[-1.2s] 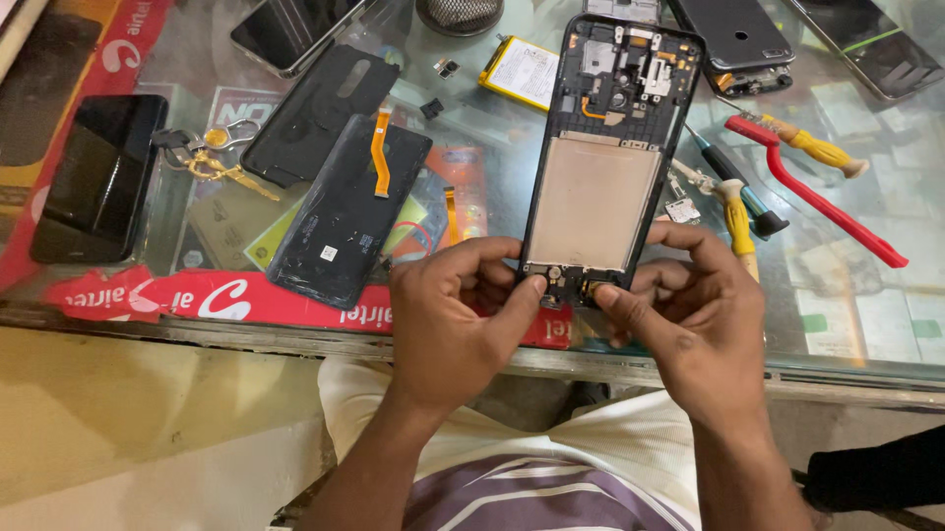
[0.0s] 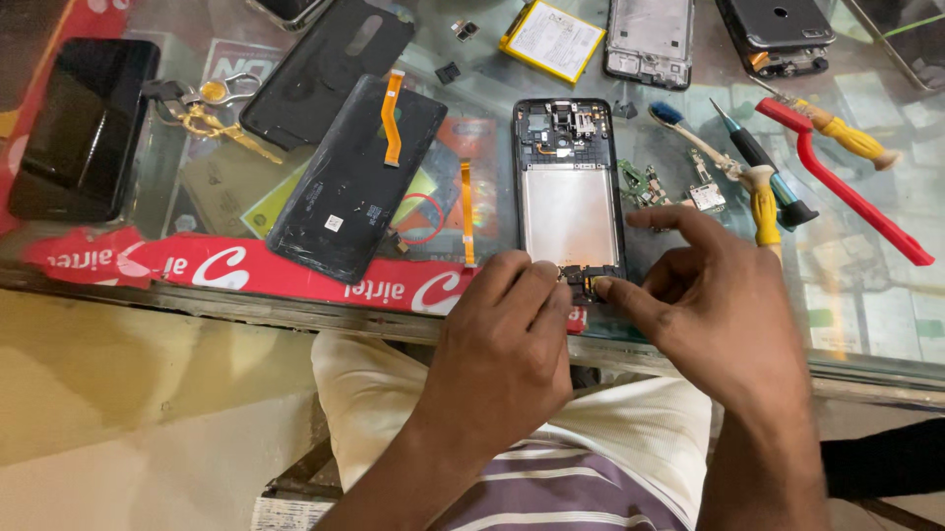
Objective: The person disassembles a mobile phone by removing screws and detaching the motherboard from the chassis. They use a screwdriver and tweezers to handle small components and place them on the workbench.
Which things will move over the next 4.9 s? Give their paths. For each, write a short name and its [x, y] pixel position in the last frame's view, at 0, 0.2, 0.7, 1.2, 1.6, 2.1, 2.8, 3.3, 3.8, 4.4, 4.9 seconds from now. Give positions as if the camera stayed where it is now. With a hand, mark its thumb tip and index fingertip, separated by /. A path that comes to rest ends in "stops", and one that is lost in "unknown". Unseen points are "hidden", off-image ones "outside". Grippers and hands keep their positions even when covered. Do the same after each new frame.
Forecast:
small green charging circuit board: [639, 183] [639, 183] [639, 183] [639, 183] [639, 183] [639, 183] [639, 183] [660, 237] [672, 256] [621, 333] [611, 354]
left hand: [555, 327]/[564, 291] [557, 324]/[563, 286] [561, 327]/[560, 285] [543, 326]/[528, 281] [541, 328]/[521, 282] [523, 326]/[510, 282] [509, 325]/[499, 273] [511, 329]/[504, 279] [512, 330]/[504, 281] [589, 385]/[569, 341] [593, 358]/[592, 331]
right hand: [614, 292]/[641, 236] [617, 282]/[629, 257] [629, 311]/[618, 288] [629, 312]/[619, 289] [631, 308]/[619, 286] [739, 289]/[737, 275] [665, 242]/[690, 208] [675, 259]/[691, 227] [677, 268]/[695, 253] [631, 377]/[663, 355] [633, 393]/[653, 328]

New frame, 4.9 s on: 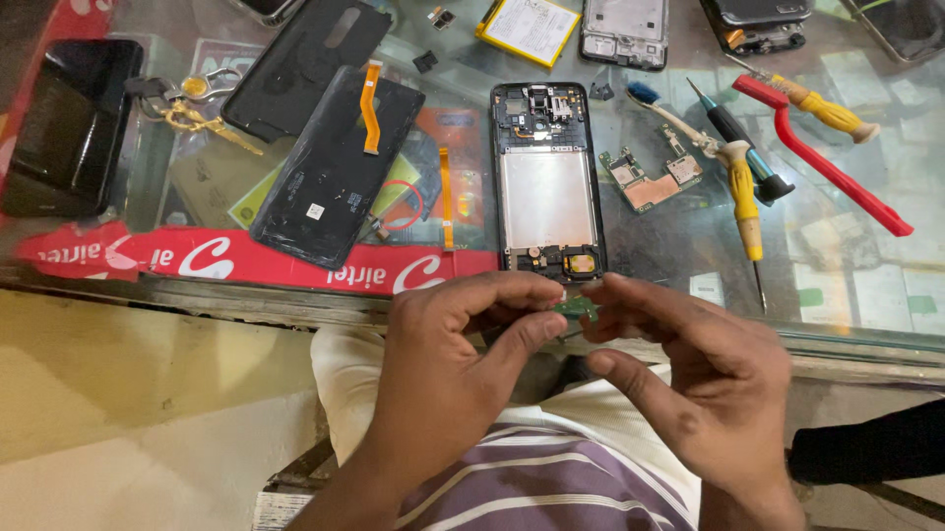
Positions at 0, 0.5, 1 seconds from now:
small green charging circuit board: [573, 310] [569, 287] [562, 271]
left hand: [557, 316]/[557, 291] [543, 314]/[552, 259] [520, 292]/[526, 247]
right hand: [600, 352]/[618, 288] [613, 314]/[626, 261] [585, 278]/[600, 226]

